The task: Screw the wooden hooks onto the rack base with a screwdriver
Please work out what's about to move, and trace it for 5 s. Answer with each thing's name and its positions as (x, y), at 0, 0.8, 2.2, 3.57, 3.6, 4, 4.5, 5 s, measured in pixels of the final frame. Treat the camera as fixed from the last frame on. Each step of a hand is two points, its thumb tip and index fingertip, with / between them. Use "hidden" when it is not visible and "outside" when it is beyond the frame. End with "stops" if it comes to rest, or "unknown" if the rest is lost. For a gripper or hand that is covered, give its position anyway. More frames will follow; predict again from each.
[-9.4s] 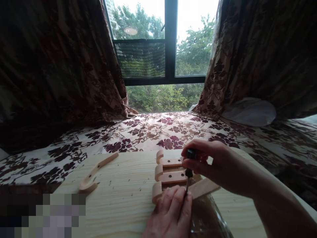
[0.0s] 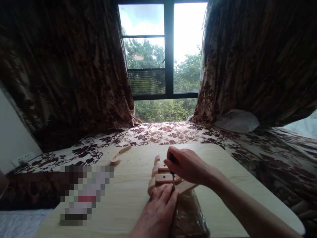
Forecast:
black-handled screwdriver: (173, 169) (173, 177) (175, 177) (176, 174) (176, 174) (176, 174) (174, 173) (174, 170)
left hand: (172, 227)/(179, 189) outside/(179, 194) outside/(178, 191) outside/(178, 190) outside/(178, 190) outside/(177, 191) outside/(178, 191) outside/(175, 190)
right hand: (166, 161)/(171, 161) (166, 171)/(167, 162) (170, 172)/(171, 165) (171, 172)/(171, 165) (171, 172)/(171, 165) (169, 172)/(170, 165) (167, 169)/(168, 161) (166, 167)/(167, 159)

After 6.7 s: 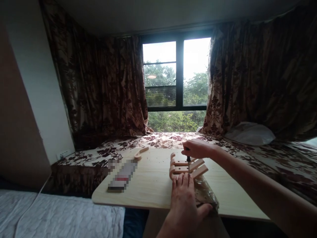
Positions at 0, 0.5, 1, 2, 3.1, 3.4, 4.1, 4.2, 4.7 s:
left hand: (214, 207)/(192, 174) (214, 208)/(192, 175) (209, 208)/(191, 174) (209, 207)/(191, 174) (193, 207)/(192, 187) (195, 211)/(190, 186) (210, 206)/(191, 174) stops
right hand: (184, 154)/(185, 152) (185, 155)/(186, 153) (183, 154)/(184, 151) (183, 154)/(183, 151) (181, 147)/(180, 146) (180, 147)/(178, 147) (180, 147)/(178, 146) (182, 146)/(179, 145) (179, 149)/(178, 149)

